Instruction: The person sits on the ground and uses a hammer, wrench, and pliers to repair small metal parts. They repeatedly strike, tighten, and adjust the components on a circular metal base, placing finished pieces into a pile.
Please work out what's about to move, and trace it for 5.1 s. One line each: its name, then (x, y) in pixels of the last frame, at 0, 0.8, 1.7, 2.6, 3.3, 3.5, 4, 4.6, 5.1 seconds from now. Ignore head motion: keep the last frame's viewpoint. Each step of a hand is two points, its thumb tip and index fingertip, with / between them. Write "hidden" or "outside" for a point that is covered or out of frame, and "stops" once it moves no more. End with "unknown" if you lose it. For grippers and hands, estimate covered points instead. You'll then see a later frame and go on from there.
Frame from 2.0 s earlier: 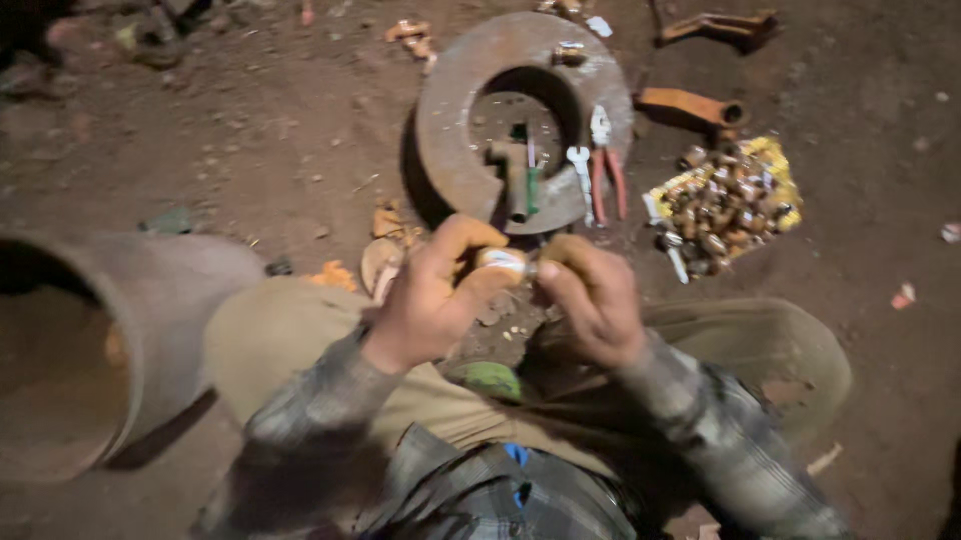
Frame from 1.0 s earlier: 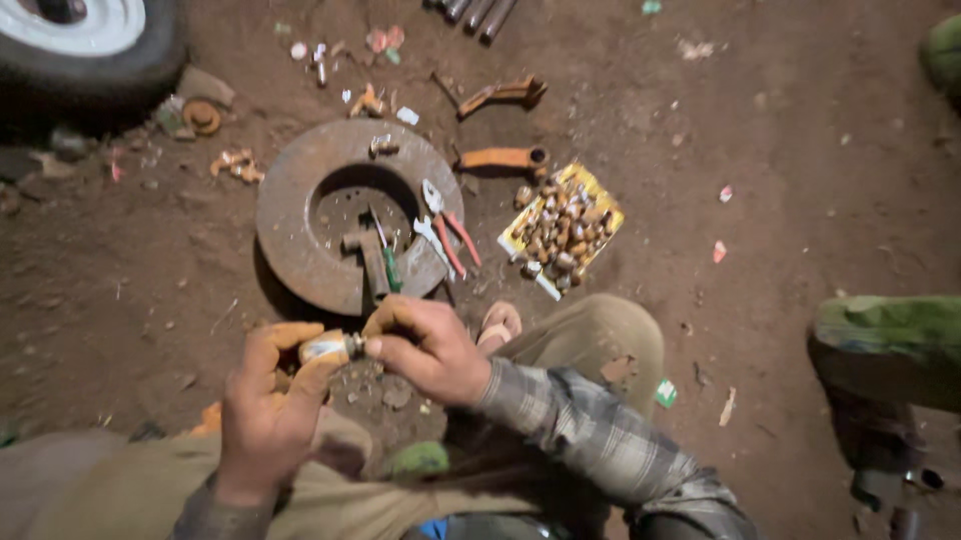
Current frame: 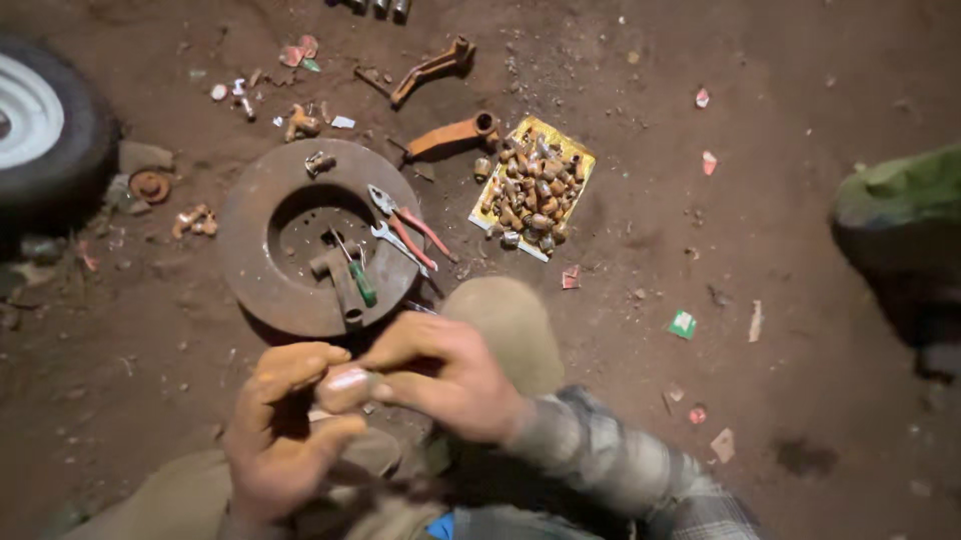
short chrome and brass valve fitting: (348, 387) (585, 187) hidden hidden hidden hidden hidden hidden hidden
bunch of rusty brass taps: (194, 224) (194, 224) (194, 224) hidden (249, 248) (230, 246) (244, 349) stops
brass tap pieces: (300, 121) (300, 121) (300, 121) (300, 121) (300, 121) (300, 121) (300, 121) (323, 130) (317, 59)
left hand: (350, 417)/(306, 363) (284, 386)/(269, 373) (114, 442)/(84, 432) (218, 212)/(213, 199) (233, 223)/(230, 214) (226, 241)/(219, 242) (246, 329)/(233, 315) (316, 212)/(280, 187) (315, 212)/(280, 187)
right hand: (379, 381)/(372, 360) (585, 178)/(593, 177) (561, 197)/(560, 195) (319, 325)/(313, 286) (319, 338)/(313, 297) (319, 339)/(313, 297) (300, 326)/(298, 288) (335, 131)/(327, 114) (309, 73)/(308, 66)

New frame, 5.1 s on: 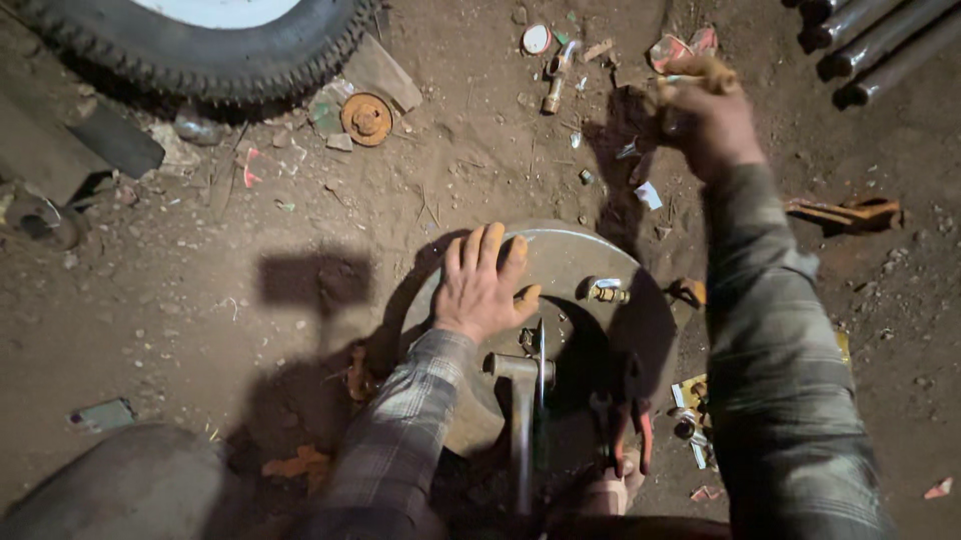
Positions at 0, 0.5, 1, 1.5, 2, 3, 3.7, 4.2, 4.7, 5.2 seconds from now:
red-handled pliers: (631, 411) (631, 411) (631, 411) (631, 411) (631, 411) (631, 411) (631, 411) (631, 411) (624, 381) (667, 398)
brass tap pieces: (694, 78) (592, 46) (336, 332) (360, 352) stops
small valve spindle: (586, 177) (586, 177) (586, 177) (622, 246) (673, 344) (735, 511) outside outside outside (528, 479)
left hand: (533, 290)/(518, 237) (535, 292)/(526, 234) (546, 285)/(532, 232) (539, 286)/(525, 231) (530, 280)/(513, 228) (505, 265)/(487, 220) outside/(693, 509) (580, 513)/(585, 501) (567, 526)/(573, 507) (533, 462)/(535, 441)
right hand: (667, 92)/(670, 73) (552, 68)/(579, 46) (371, 333)/(360, 320) (580, 179)/(592, 163) (671, 345)/(677, 329) (747, 504)/(722, 472) outside/(709, 535) (621, 443)/(649, 411) (602, 435)/(640, 409) (643, 456)/(643, 410)

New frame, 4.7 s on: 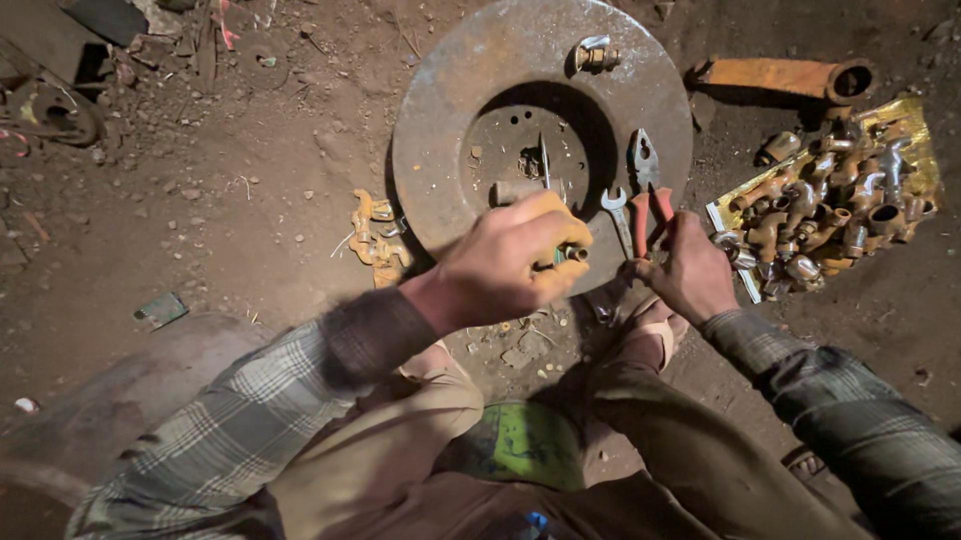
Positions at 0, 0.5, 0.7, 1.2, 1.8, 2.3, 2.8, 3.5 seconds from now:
red-handled pliers: (650, 195) (700, 195) (697, 205) outside (615, 532) outside (591, 421) (589, 424)
small valve spindle: (571, 253) (523, 203) (525, 236) (534, 347) outside outside hidden hidden
left hand: (579, 268)/(580, 241) (535, 216)/(537, 204) (518, 168)/(525, 150) outside outside outside (536, 311)/(591, 314) (532, 358)/(590, 357)
right hand: (636, 265)/(676, 231) (683, 271)/(678, 228) (684, 288)/(674, 250) outside/(684, 502) outside/(594, 500) outside/(578, 509) (600, 446)/(580, 421) (598, 472)/(598, 418)

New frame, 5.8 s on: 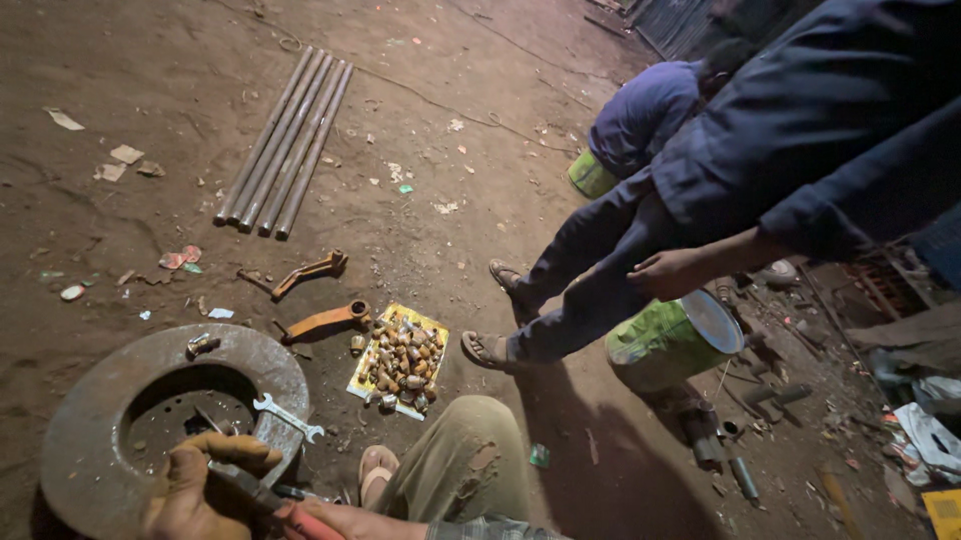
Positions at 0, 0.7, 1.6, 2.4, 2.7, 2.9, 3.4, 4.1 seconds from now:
red-handled pliers: hidden (292, 507) (352, 487) outside outside outside outside (509, 355)
left hand: (170, 453)/(234, 449) (181, 448)/(239, 446) (230, 460)/(239, 443) (227, 531)/(206, 538) (220, 528)/(213, 539) (218, 526)/(215, 538) (225, 516)/outside (287, 514)/(282, 507)

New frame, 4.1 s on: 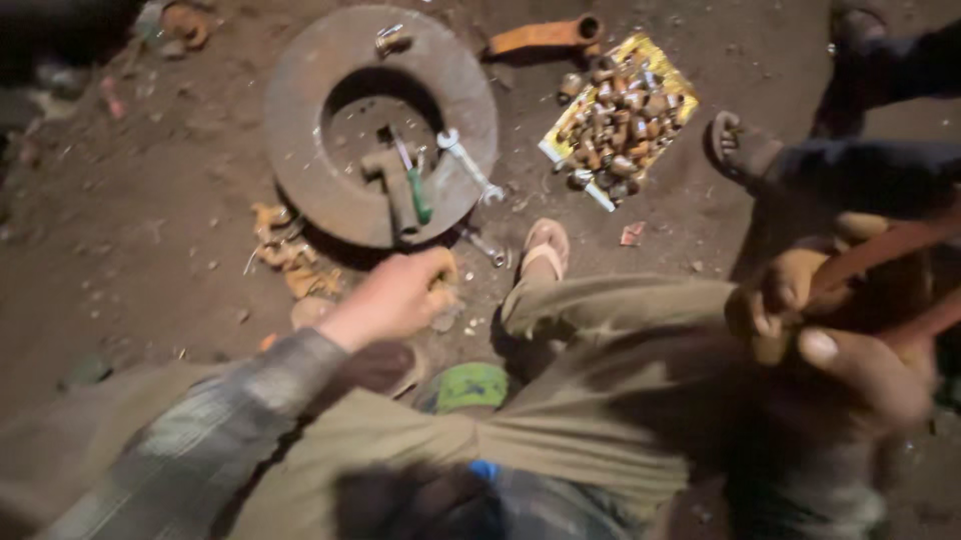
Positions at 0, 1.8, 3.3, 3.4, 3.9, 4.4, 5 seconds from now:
red-handled pliers: (878, 285) hidden hidden hidden hidden hidden (445, 297)
long brass tap: hidden hidden (400, 199) (428, 191) (457, 179) (394, 153) (416, 147)
left hand: (456, 290)/(453, 278) (212, 242)/(215, 245) (391, 190)/(396, 165) (419, 196)/(418, 173) (466, 191)/(448, 159) (350, 113)/(359, 120) (385, 109)/(389, 122)

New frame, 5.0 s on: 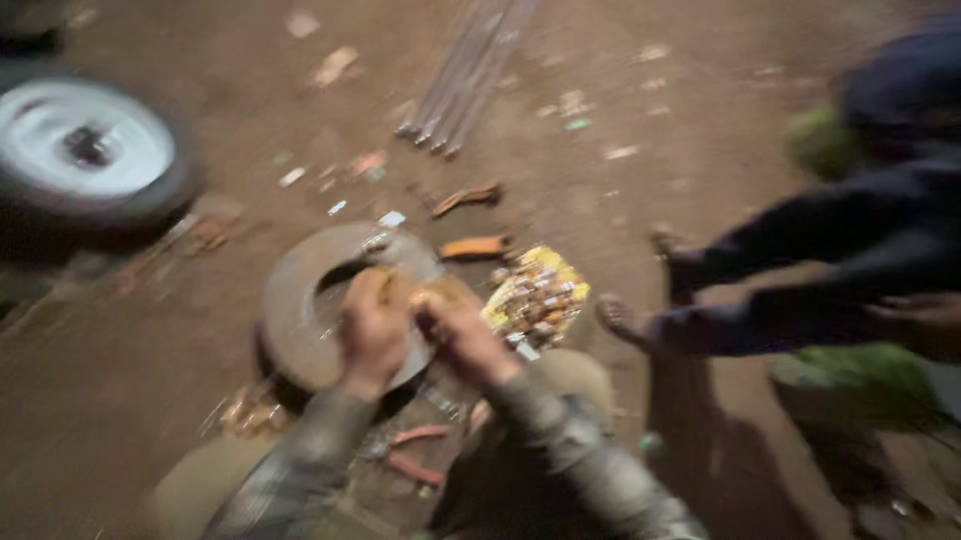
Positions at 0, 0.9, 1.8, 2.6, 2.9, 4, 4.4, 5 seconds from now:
long brass tap: (416, 299) (434, 310) (475, 309) (540, 300) hidden hidden hidden hidden
rusty valve fitting with round cap: hidden hidden hidden hidden hidden (494, 338) (423, 393) (185, 383)
left hand: (402, 275)/(399, 285) (386, 277)/(405, 289) (404, 323)/(397, 303) (376, 400)/(377, 370) (378, 402)/(380, 370) (476, 369)/(470, 328) (431, 424)/(416, 380) (190, 382)/(188, 364)
right hand: (423, 299)/(412, 296) (438, 291)/(428, 290) (486, 314)/(487, 308) (547, 297)/(552, 288) (534, 280)/(532, 278) (519, 348)/(498, 318) (446, 402)/(416, 370) (429, 454)/(434, 438)

